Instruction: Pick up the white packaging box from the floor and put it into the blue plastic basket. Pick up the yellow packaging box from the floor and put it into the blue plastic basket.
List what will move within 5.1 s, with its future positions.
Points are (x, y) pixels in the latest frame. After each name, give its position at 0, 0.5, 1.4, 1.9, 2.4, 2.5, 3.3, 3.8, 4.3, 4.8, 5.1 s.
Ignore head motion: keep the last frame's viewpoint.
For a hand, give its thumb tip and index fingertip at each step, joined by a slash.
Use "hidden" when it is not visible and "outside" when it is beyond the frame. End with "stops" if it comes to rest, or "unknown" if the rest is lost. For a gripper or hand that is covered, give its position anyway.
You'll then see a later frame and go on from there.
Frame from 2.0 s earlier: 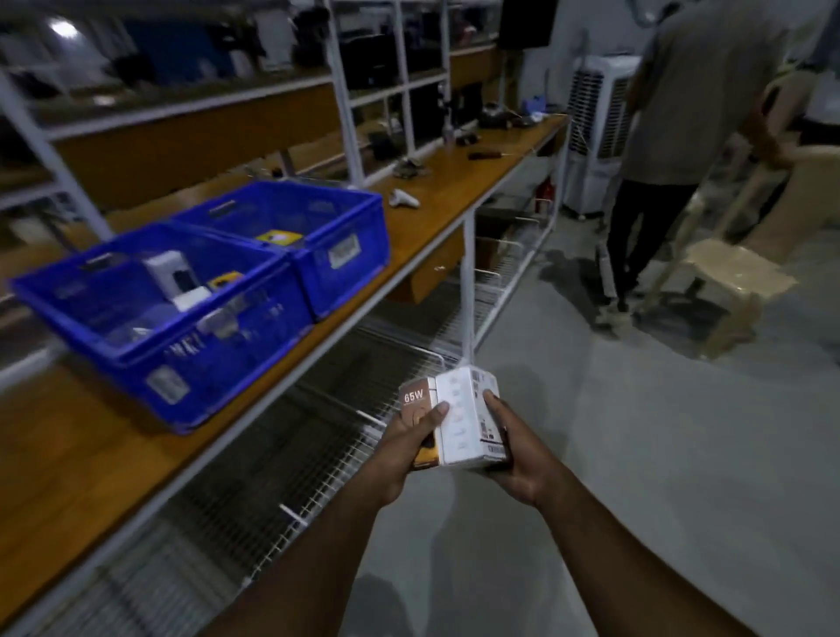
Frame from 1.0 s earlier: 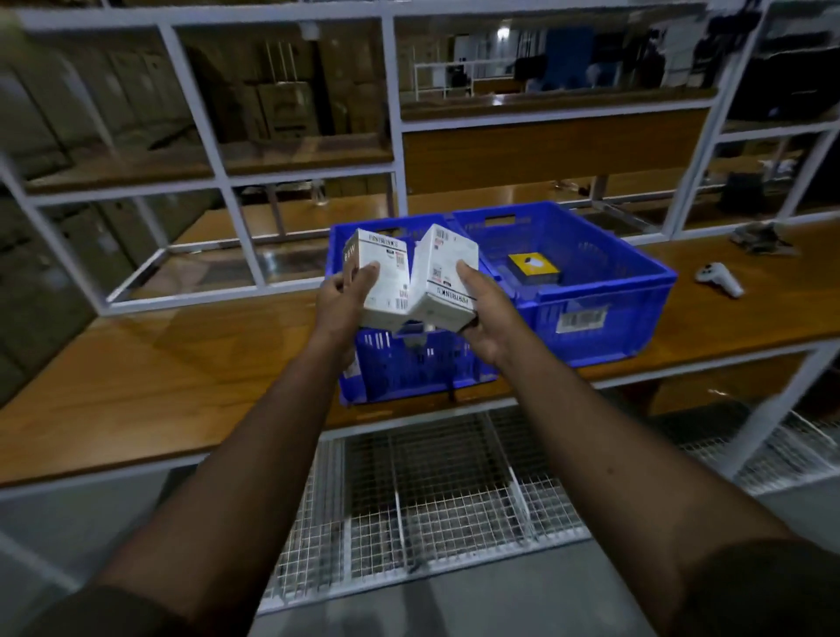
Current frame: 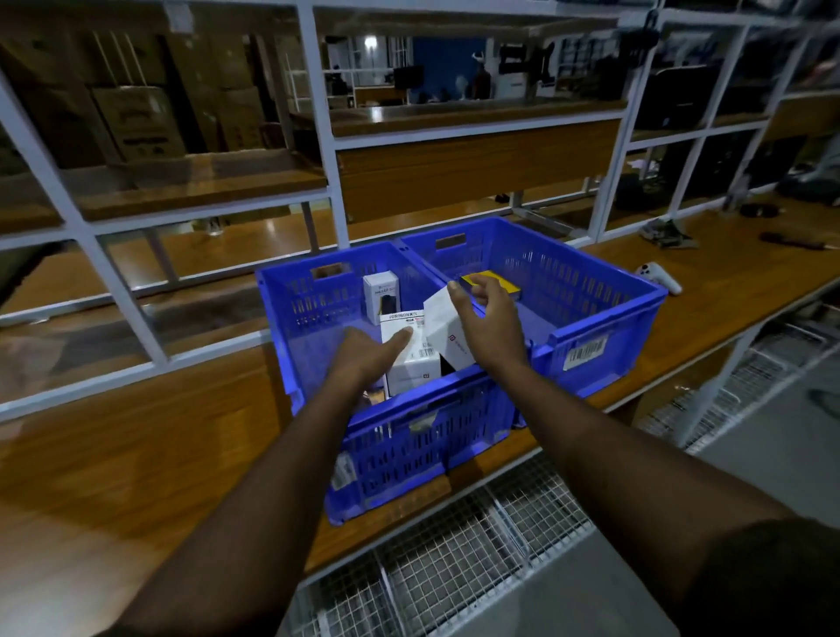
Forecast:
white packaging box: (448, 327) (456, 328) (485, 339) hidden hidden hidden hidden hidden hidden hidden hidden
left hand: (406, 325)/(364, 329) (425, 308)/(380, 308) (660, 431)/(641, 423) outside unknown
right hand: (447, 293)/(463, 287) (476, 313)/(475, 304) (665, 449)/(658, 456) outside unknown

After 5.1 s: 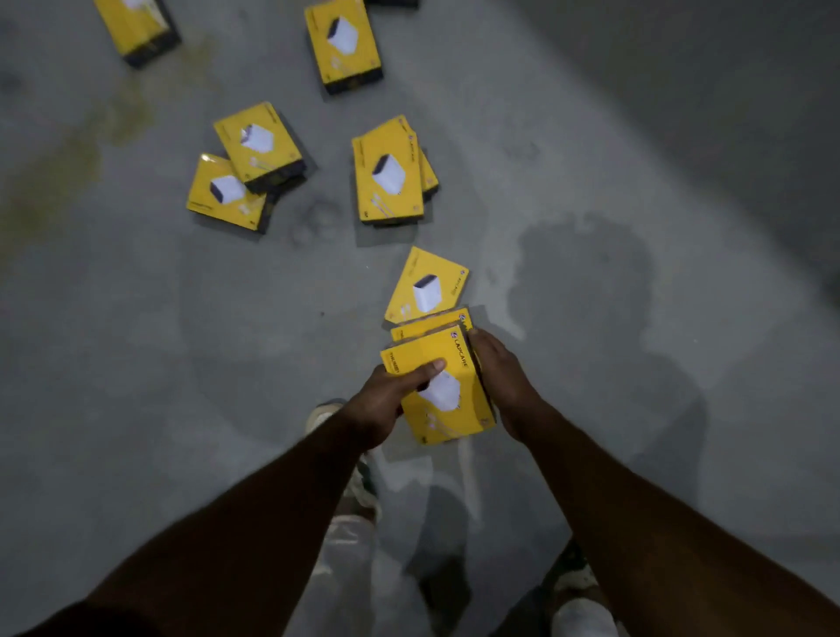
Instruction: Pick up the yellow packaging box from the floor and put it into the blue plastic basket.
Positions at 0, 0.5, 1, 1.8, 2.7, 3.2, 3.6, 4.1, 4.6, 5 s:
yellow charger box: (438, 386) (384, 321) (421, 310) (353, 275) hidden hidden hidden hidden hidden hidden
yellow charger box: (432, 328) (357, 286) (399, 271) (320, 287) hidden hidden hidden hidden hidden hidden
yellow charger box: (427, 288) (427, 288) (396, 262) (310, 288) hidden hidden hidden hidden hidden hidden
left hand: (441, 368)/(440, 356) (380, 297)/(384, 293) (412, 281)/(413, 280) (341, 258)/(333, 266) unknown
right hand: (467, 333)/(452, 337) (454, 279)/(475, 285) (437, 241)/(422, 285) (392, 187)/(396, 190) unknown

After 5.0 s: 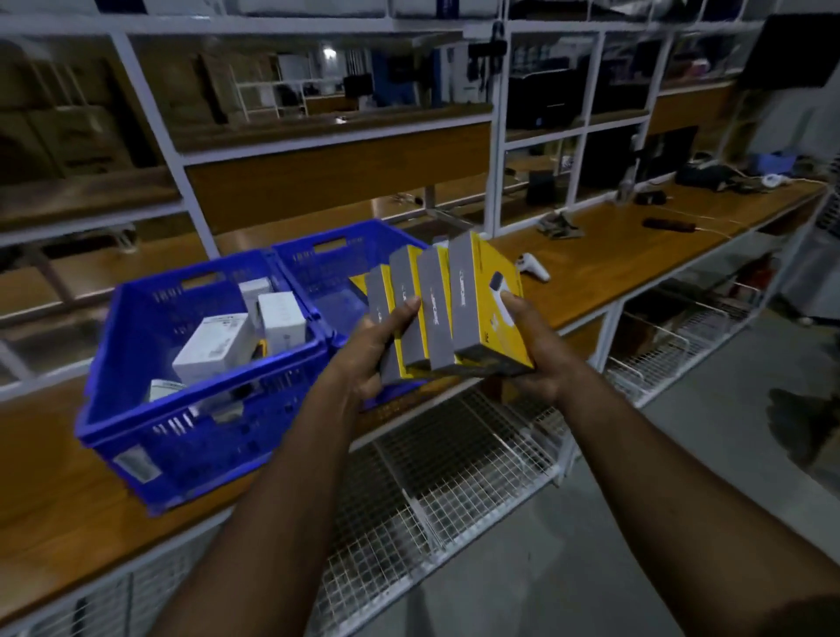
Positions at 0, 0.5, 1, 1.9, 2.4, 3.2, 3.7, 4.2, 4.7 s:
yellow charger box: (437, 309) (395, 228) (417, 295) (434, 284) hidden hidden hidden hidden hidden
yellow charger box: (411, 309) (376, 232) (406, 302) (422, 288) hidden hidden hidden hidden hidden
yellow charger box: (383, 322) (360, 239) (396, 307) (410, 293) hidden hidden hidden hidden hidden
yellow charger box: (487, 301) (420, 217) (427, 281) (449, 280) hidden hidden hidden hidden hidden
left hand: (421, 307)/(416, 301) (380, 218)/(369, 240) (404, 302)/(390, 323) (285, 297)/(280, 309) outside unknown
right hand: (495, 297)/(471, 300) (420, 214)/(406, 236) (425, 290)/(427, 295) (289, 278)/(303, 296) outside unknown

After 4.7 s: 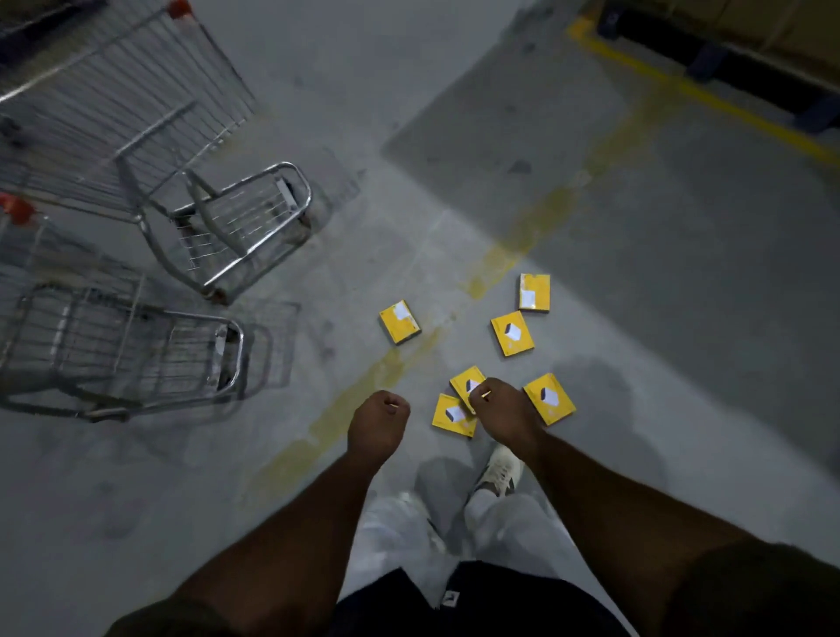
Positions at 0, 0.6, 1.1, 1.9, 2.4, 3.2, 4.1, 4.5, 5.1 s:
yellow charger box: (549, 398) (549, 398) (549, 398) (538, 401) (512, 415) (453, 374) (596, 356) (812, 396) outside
yellow charger box: (470, 386) (470, 386) (470, 387) (484, 386) (483, 391) (437, 386) (558, 351) (727, 375) outside
yellow charger box: (454, 415) (454, 415) (452, 408) (476, 408) (474, 399) (428, 373) (535, 338) (692, 350) outside
left hand: (407, 406)/(410, 412) (442, 411)/(427, 411) (450, 402)/(442, 406) (491, 383)/(471, 374) (486, 386)/(480, 386) (437, 356)/(440, 371) (572, 301)/(583, 299) outside/(777, 318) outside
right hand: (476, 394)/(474, 401) (481, 391)/(493, 393) (465, 399)/(491, 386) (527, 403)/(563, 396) (519, 403)/(528, 407) (451, 369)/(446, 367) (608, 350)/(589, 344) outside/(821, 381) outside

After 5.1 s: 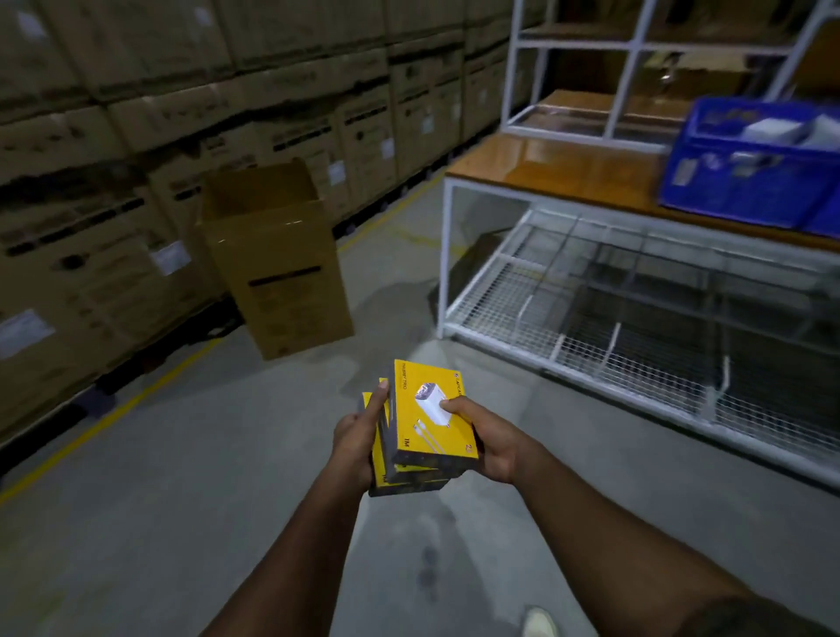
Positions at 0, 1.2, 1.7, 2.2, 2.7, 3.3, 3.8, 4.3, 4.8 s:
yellow charger box: (432, 414) (769, 205) outside outside outside outside outside hidden hidden
yellow charger box: (398, 444) (714, 217) (812, 157) outside outside outside outside hidden hidden
yellow charger box: (379, 453) (701, 214) (796, 159) outside outside (826, 184) (826, 184) hidden hidden
left hand: (392, 384)/(398, 407) (774, 176)/(754, 186) outside outside outside outside (815, 105)/(808, 88) (613, 236)/(596, 228) (506, 413)/(487, 415)
right hand: (442, 408)/(428, 409) (799, 187)/(778, 193) outside outside outside outside (824, 90)/(817, 99) (628, 227)/(628, 230) (516, 378)/(505, 375)

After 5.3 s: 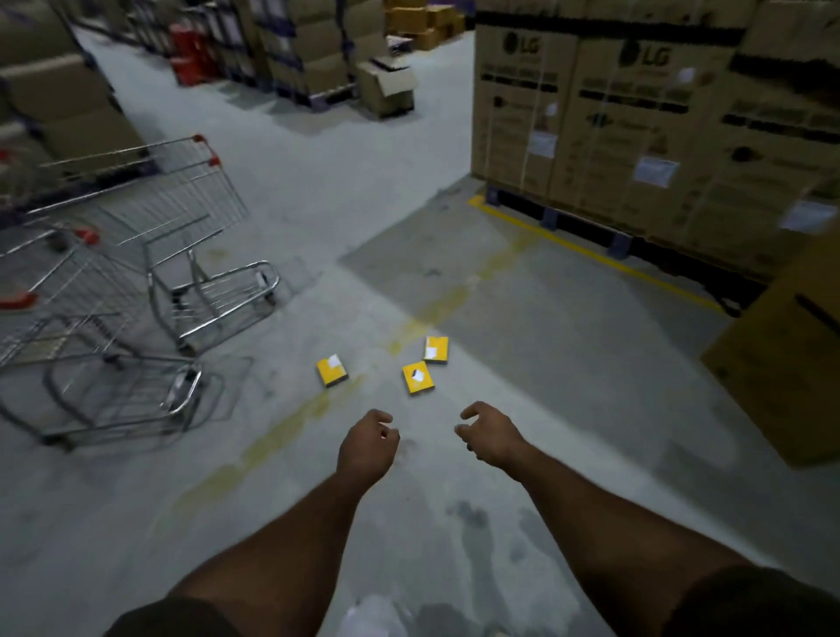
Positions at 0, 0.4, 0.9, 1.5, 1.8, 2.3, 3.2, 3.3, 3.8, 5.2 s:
yellow charger box: (417, 378) (417, 378) (417, 378) (417, 378) (417, 378) (415, 376) (402, 379) (405, 378) (431, 349) (461, 201)
yellow charger box: (436, 348) (436, 348) (436, 348) (436, 348) (436, 348) (436, 348) (436, 348) (436, 348) (434, 359) (458, 205)
yellow charger box: (332, 369) (332, 369) (332, 369) (332, 369) (332, 369) (331, 364) (406, 362) (410, 362) (435, 336) (480, 186)
left hand: (391, 428)/(390, 419) (348, 376)/(349, 371) (323, 308)/(323, 306) (354, 311)/(345, 317) (364, 354)/(346, 359) (349, 368)/(318, 367) (406, 361)/(395, 361) (409, 359)/(398, 361) (427, 337)/(426, 341) (460, 162)/(479, 188)
right hand: (452, 427)/(459, 420) (402, 366)/(410, 362) (373, 303)/(384, 300) (400, 299)/(406, 300) (405, 342)/(418, 341) (404, 375)/(424, 370) (405, 355)/(414, 365) (407, 356)/(416, 364) (435, 332)/(438, 341) (488, 186)/(484, 197)

